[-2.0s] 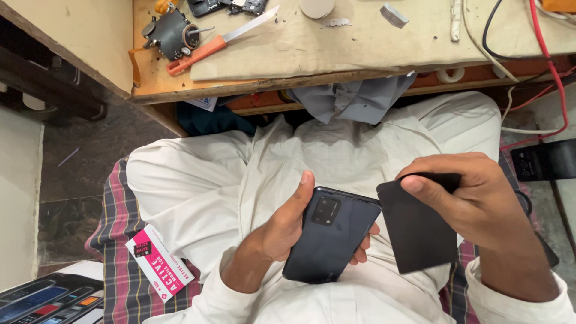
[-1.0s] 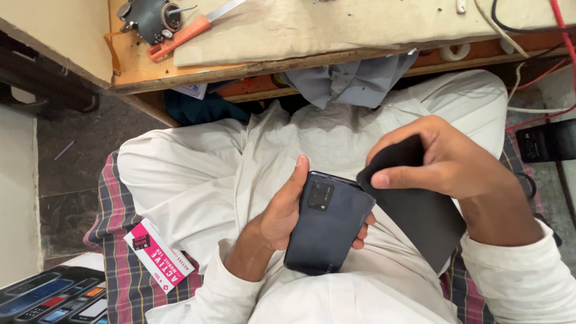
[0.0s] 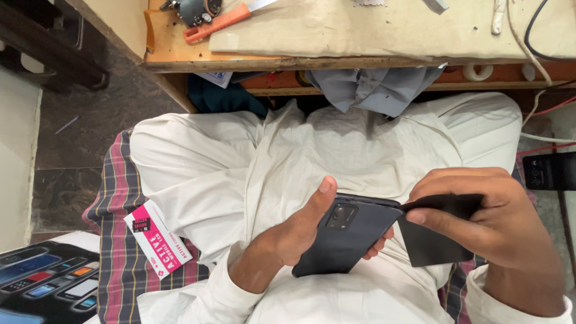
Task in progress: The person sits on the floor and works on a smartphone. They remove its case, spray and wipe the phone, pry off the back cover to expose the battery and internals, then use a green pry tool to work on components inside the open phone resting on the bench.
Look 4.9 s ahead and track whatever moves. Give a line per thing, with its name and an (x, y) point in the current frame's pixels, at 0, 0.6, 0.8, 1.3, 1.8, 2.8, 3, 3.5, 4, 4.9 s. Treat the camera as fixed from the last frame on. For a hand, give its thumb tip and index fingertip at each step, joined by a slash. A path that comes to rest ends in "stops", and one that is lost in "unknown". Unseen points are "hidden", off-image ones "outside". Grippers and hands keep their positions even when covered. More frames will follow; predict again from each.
dark smartphone: (345, 234) (341, 229) (338, 230) (322, 190) (333, 160) (306, 125) (306, 123) (297, 102) (299, 102) (295, 91)
dark blue phone back cover: (345, 238) (342, 233) (338, 233) (323, 192) hidden hidden hidden hidden hidden hidden
thin black plastic sheet: (437, 234) (427, 241) (418, 232) outside outside stops
white spray bottle: outside outside outside outside outside (424, 171) (415, 167) (404, 170) (404, 191) (400, 190)
left hand: (324, 169)/(385, 232) (315, 166)/(374, 212) (304, 171)/(372, 208) (270, 139)/(343, 158) (293, 188)/(348, 142) (336, 226)/(314, 63) (343, 218)/(314, 60) (347, 200)/(317, 54) (347, 199)/(318, 49) (348, 186)/(312, 44)
right hand: (415, 222)/(415, 212) (403, 236)/(398, 225) (393, 217)/(390, 205) outside (382, 131)/(405, 59) (396, 197)/(393, 81) (387, 192)/(391, 88) (379, 190)/(381, 99) (375, 191)/(372, 101) (359, 181)/(369, 91)

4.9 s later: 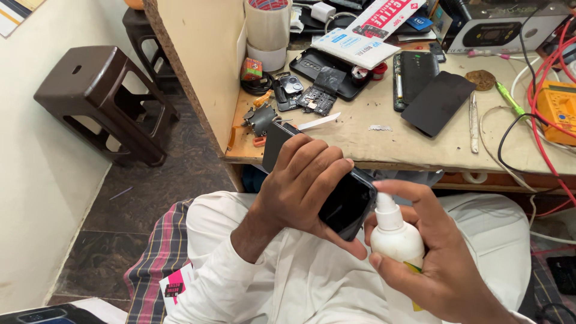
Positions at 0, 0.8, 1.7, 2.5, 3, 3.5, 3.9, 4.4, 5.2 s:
dark smartphone: (329, 187) (317, 195) (366, 263) (361, 252) (362, 252) (365, 256) (359, 251) (336, 258) (326, 271)
dark blue phone back cover: hidden (319, 198) hidden (382, 303) (383, 309) (375, 313) (367, 310) (403, 290) (427, 281)
white spray bottle: (400, 257) (405, 88) (392, 120) stops
left hand: (367, 261)/(342, 161) (241, 186)/(325, 164) (343, 297)/(376, 233) (328, 263)/(379, 239) (331, 256)/(381, 240) (331, 253)/(386, 243) (331, 259)/(372, 232) (290, 215)/(353, 228) (298, 215)/(348, 240)
right hand: (376, 260)/(381, 190) (381, 84)/(441, 28) (370, 278)/(385, 231) (374, 281)/(375, 282) (373, 282)/(374, 276) (370, 286)/(373, 281) (366, 289)/(375, 291) (399, 289)/(402, 277) outside/(442, 312)

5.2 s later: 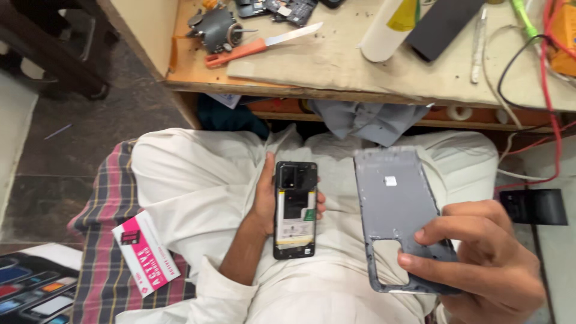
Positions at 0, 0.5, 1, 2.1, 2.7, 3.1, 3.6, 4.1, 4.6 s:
dark smartphone: (295, 210) (294, 211) (295, 210) (302, 203) (314, 202) (325, 216) (328, 223) (322, 216) (323, 212)
dark blue phone back cover: (401, 221) (398, 196) (445, 160) hidden hidden hidden hidden hidden hidden
left hand: (265, 153)/(319, 179) (276, 154)/(315, 185) (276, 153)/(318, 182) (275, 150)/(324, 174) (264, 156)/(329, 160) (281, 164)/(341, 177) (324, 196)/(343, 187) (310, 182)/(344, 190) (296, 163)/(337, 173)
right hand: (438, 292)/(415, 251) (426, 239)/(446, 246) (456, 207)/(456, 193) unknown

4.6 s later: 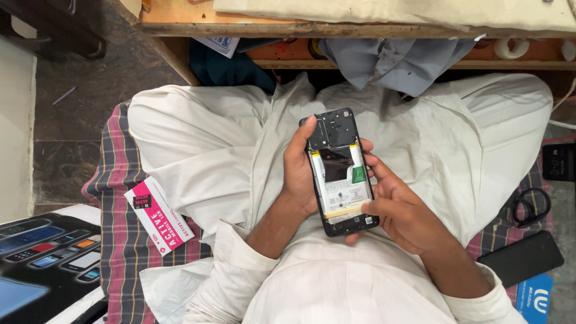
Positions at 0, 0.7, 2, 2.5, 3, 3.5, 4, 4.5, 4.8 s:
dark smartphone: (339, 173) (350, 162) (393, 151) (389, 152) (363, 169) (361, 178) (362, 183) (361, 189) (360, 188)
left hand: (307, 118)/(355, 128) (309, 117)/(357, 119) (367, 197)/(364, 146) (363, 193)/(366, 152) (374, 148)/(361, 122) (348, 140)/(342, 103) (362, 169)/(365, 153) (351, 149)/(355, 134) (345, 143)/(354, 130)
right hand: (365, 207)/(354, 155) (369, 206)/(368, 143) (418, 219)/(413, 132) (419, 217)/(411, 134) (401, 233)/(390, 154) (404, 233)/(379, 156) (408, 238)/(378, 161) (406, 241)/(374, 165) (406, 240)/(373, 165)

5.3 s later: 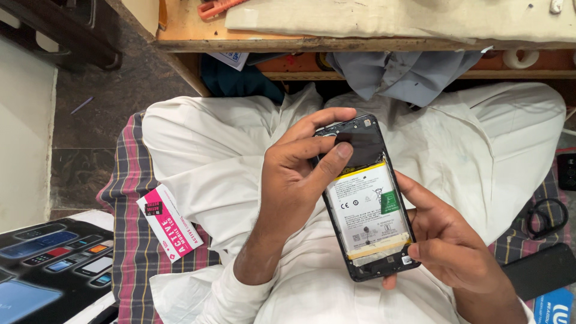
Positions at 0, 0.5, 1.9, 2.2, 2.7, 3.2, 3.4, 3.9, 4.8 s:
dark smartphone: (365, 198) (364, 198) (330, 163) (331, 145) (329, 175) (332, 176) (332, 177) (338, 182) (337, 179)
green screwdriver: hidden hidden outside outside (364, 154) (365, 153) (366, 153) (375, 156) (369, 149)
left hand: (348, 151)/(357, 145) (337, 149)/(354, 148) (320, 155)/(332, 118) (296, 119)/(342, 108) (295, 129)/(339, 110) (297, 132)/(341, 111) (299, 134)/(342, 112) (312, 144)/(355, 120) (309, 138)/(350, 117)
right hand: (413, 250)/(380, 176) (413, 250)/(380, 177) outside outside (361, 157)/(365, 150) (359, 155)/(362, 148) (362, 156)/(363, 148) (374, 159)/(384, 164) (372, 146)/(374, 125)

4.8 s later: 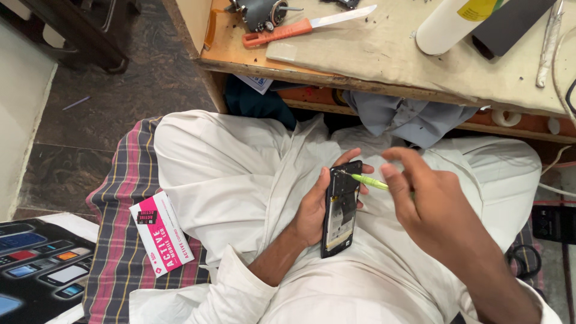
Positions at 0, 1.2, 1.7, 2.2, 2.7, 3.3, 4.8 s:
green screwdriver: (376, 184) (386, 178) stops
right hand: (380, 181)/(382, 162) (387, 185)/(391, 168) (388, 189)/(392, 168) (386, 183)/(393, 166) (375, 187)/(384, 189) (379, 186)/(391, 190) (376, 183)/(384, 180)

